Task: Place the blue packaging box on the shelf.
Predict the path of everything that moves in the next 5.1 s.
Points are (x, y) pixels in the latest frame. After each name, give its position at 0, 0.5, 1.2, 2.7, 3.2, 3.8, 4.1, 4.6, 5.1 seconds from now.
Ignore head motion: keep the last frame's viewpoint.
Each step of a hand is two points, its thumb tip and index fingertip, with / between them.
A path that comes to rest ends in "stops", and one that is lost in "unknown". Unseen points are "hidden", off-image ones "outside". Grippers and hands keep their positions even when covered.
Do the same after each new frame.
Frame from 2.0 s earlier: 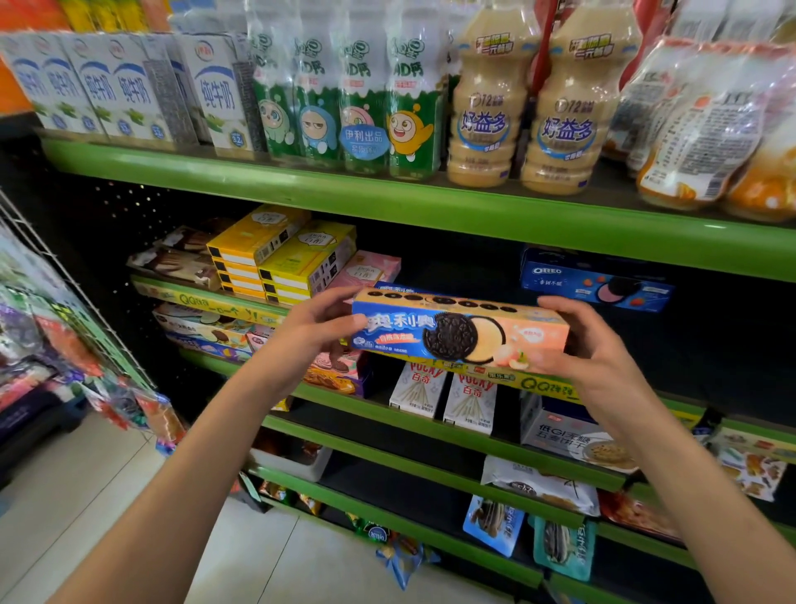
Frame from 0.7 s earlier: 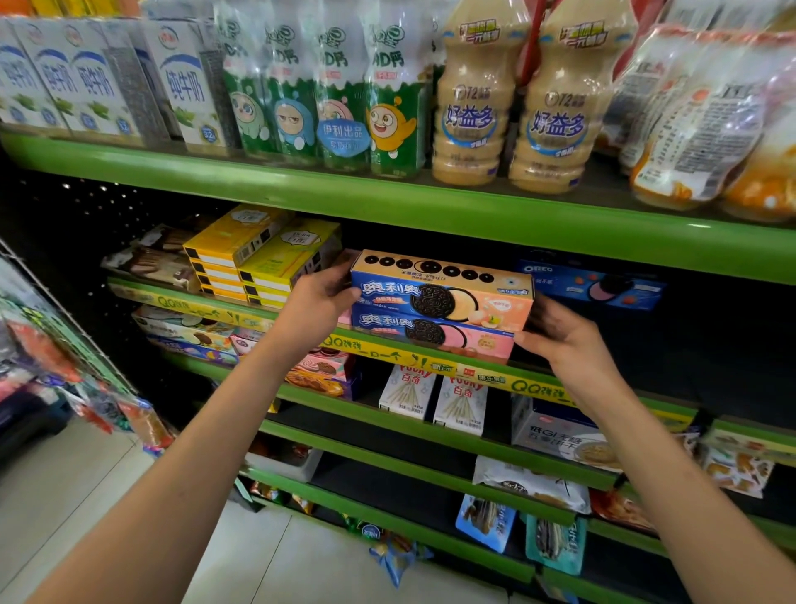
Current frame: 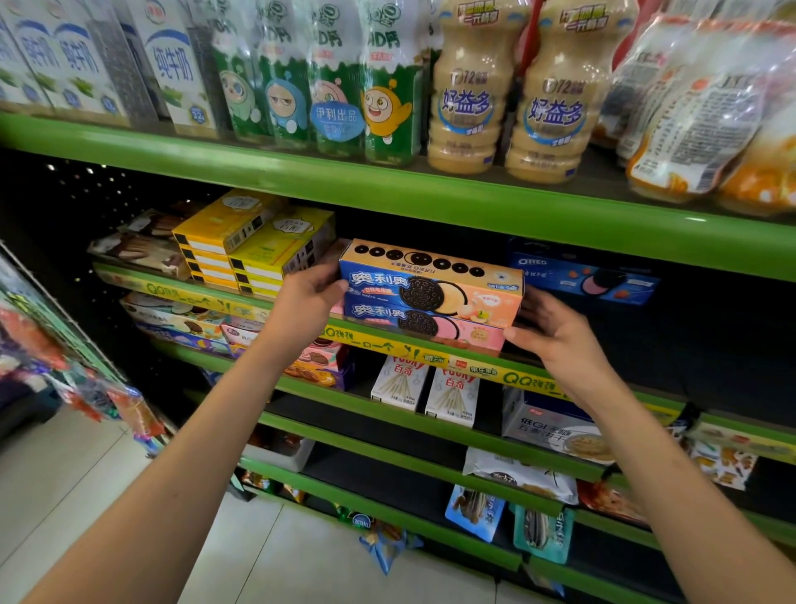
blue and pink strawberry Oreo box: (585, 279) (585, 279) (582, 276) (701, 373) (744, 358) outside (783, 390) (765, 399) outside
left hand: (343, 278)/(360, 266) (342, 279)/(357, 266) (424, 360)/(440, 358) (640, 373)/(590, 310) (653, 299)/(609, 301) (649, 407)/(669, 333) (634, 421)/(629, 343) (690, 396)/(644, 397) (775, 463)/(777, 436)
right hand: (503, 338)/(511, 288) (503, 336)/(510, 289) (590, 305)/(592, 263) (710, 345)/(694, 314) (765, 357)/(772, 327) outside/(767, 359) (776, 415)/(778, 345) (761, 373)/(757, 329) (782, 386)/(794, 371)

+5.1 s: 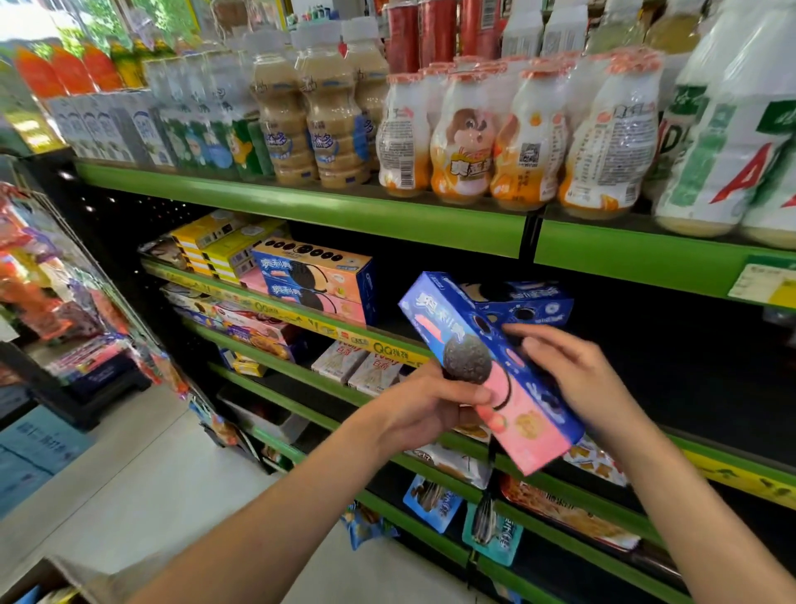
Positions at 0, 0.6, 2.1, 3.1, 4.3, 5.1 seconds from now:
blue and pink strawberry Oreo box: (489, 371) (475, 341) (452, 344) (445, 348) (301, 345) (294, 333)
left hand: (490, 405)/(503, 385) (422, 367)/(384, 302) (395, 374)/(383, 323) (388, 378)/(374, 326) (253, 368)/(249, 330) (260, 352)/(258, 319)
right hand: (515, 345)/(501, 328) (530, 335)/(532, 303) (507, 362)/(523, 299) (506, 369)/(518, 303) (334, 371)/(351, 326) (300, 352)/(338, 313)

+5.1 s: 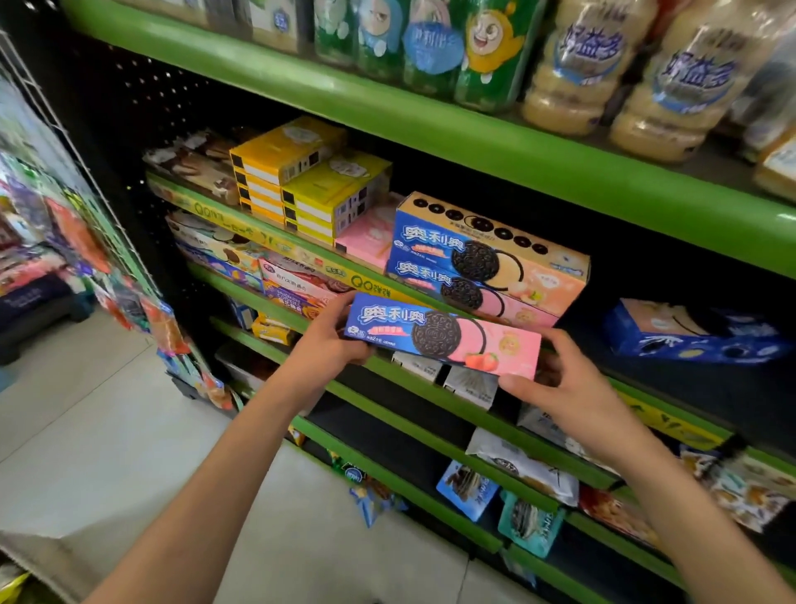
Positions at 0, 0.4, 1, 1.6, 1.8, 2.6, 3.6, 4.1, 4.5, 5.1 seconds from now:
blue and pink strawberry Oreo box: (442, 336) (453, 338) (513, 373) (705, 385) (713, 380) (582, 306) (548, 280) (548, 283) (551, 291) hidden
blue and peach Oreo box: (696, 334) (696, 334) (696, 334) (689, 289) (689, 299) (689, 299) (689, 299) (689, 299) (689, 299) (673, 304)
left hand: (371, 347)/(361, 298) (383, 351)/(376, 301) (472, 381)/(443, 340) (660, 388)/(624, 335) (686, 377)/(655, 318) (521, 282)/(527, 247) (528, 281)/(540, 245) (525, 283)/(534, 245) (529, 280)/(535, 244) (635, 359)/(644, 340)
right hand: (502, 383)/(519, 322) (517, 386)/(534, 327) (665, 394)/(644, 347) (731, 339)/(702, 326) (758, 419)/(714, 356) (612, 342)/(601, 284) (558, 303)/(535, 251) (554, 300)/(536, 248) (600, 307)/(595, 256) (722, 350)/(710, 313)

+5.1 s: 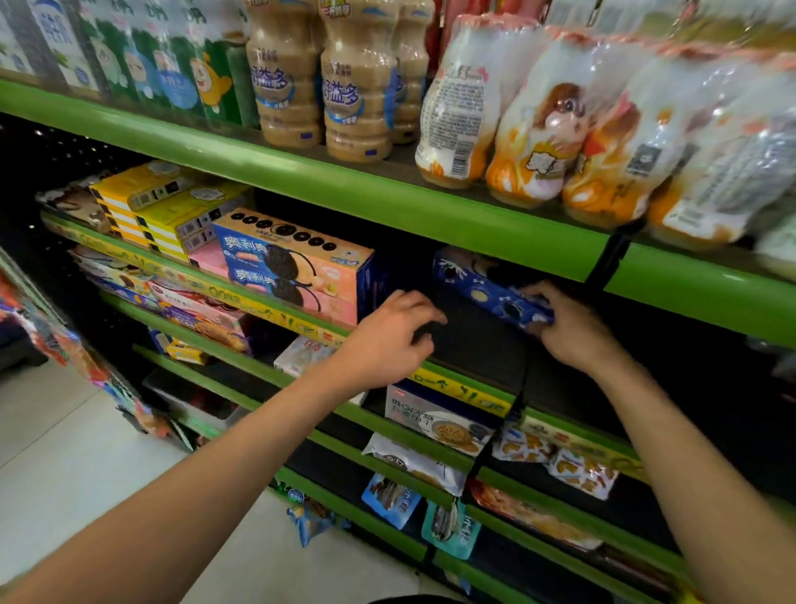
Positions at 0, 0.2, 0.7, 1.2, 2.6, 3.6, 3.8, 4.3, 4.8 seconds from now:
blue and peach Oreo box: (493, 290) (501, 338) (519, 328) (521, 392) (399, 342) (285, 333) (272, 326) (275, 315) (279, 318)
left hand: (424, 337)/(439, 321) (431, 337)/(441, 292) (465, 349)/(455, 295) (451, 324)/(436, 310) (325, 372)/(317, 315) (208, 351)/(199, 299) (206, 333)/(198, 292) (209, 312)/(211, 277) (215, 321)/(216, 278)
right hand: (531, 327)/(521, 295) (548, 373)/(541, 315) (572, 334)/(588, 318) (525, 406)/(503, 357) (445, 368)/(444, 322) (323, 345)/(348, 317) (292, 360)/(344, 327) (313, 359)/(349, 324) (314, 361)/(352, 321)

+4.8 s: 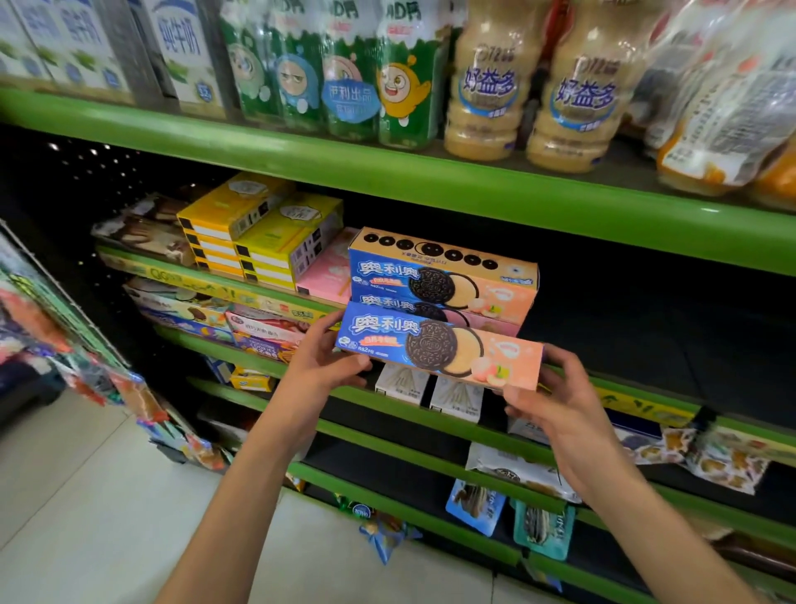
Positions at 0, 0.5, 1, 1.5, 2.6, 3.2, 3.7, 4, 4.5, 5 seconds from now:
blue and peach Oreo box: (438, 347) (580, 358) (699, 318) (529, 259) (455, 232) (455, 232) (455, 232) (455, 232) hidden hidden
left hand: (369, 358)/(353, 309) (408, 309)/(421, 309) (497, 288)/(481, 233) (479, 298)/(481, 258) (380, 280)/(372, 234) (373, 283)/(361, 235) (348, 318)/(327, 283) (368, 562)/(380, 553) outside outside
right hand: (506, 395)/(525, 344) (682, 395)/(669, 365) (781, 356)/outside (577, 279)/(593, 258) (498, 323)/(531, 242) (492, 323)/(526, 245) (548, 333)/(585, 272) (526, 487)/(532, 487) outside outside

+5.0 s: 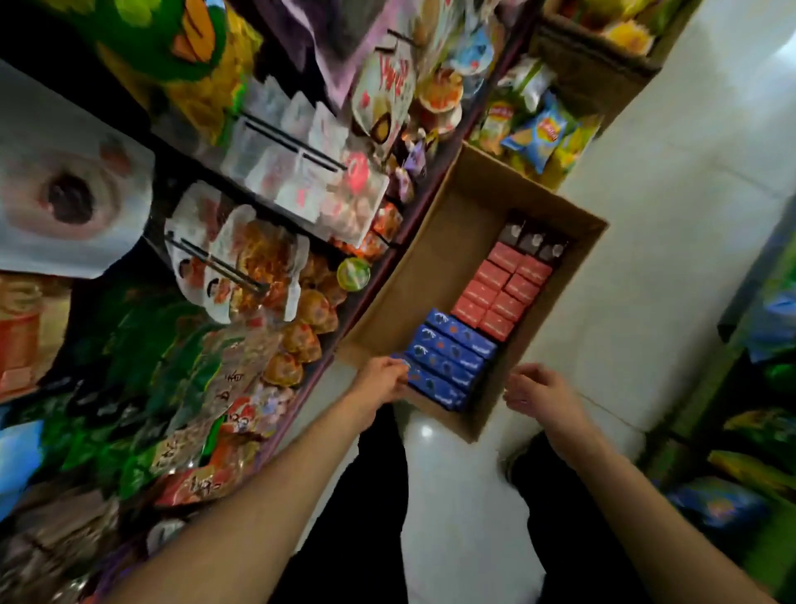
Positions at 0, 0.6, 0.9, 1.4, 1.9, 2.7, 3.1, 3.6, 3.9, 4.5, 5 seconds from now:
bunch of three blue Oreo boxes: (438, 369) (434, 366) (433, 364) (437, 369) (438, 371) (430, 368) (448, 335) (710, 370) hidden hidden hidden
left hand: (405, 369)/(408, 370) (413, 329)/(420, 343) (414, 327)/(425, 346) (422, 320)/(425, 331) (418, 329)/(425, 346) (411, 324)/(415, 340) (417, 277)/(425, 301) (642, 108)/(662, 241) unknown
right hand: (509, 383)/(506, 382) (480, 357)/(468, 363) (472, 356)/(456, 364) (476, 370)/(468, 372) (480, 367)/(472, 370) (473, 362)/(464, 363) (510, 324)/(499, 320) outside unknown

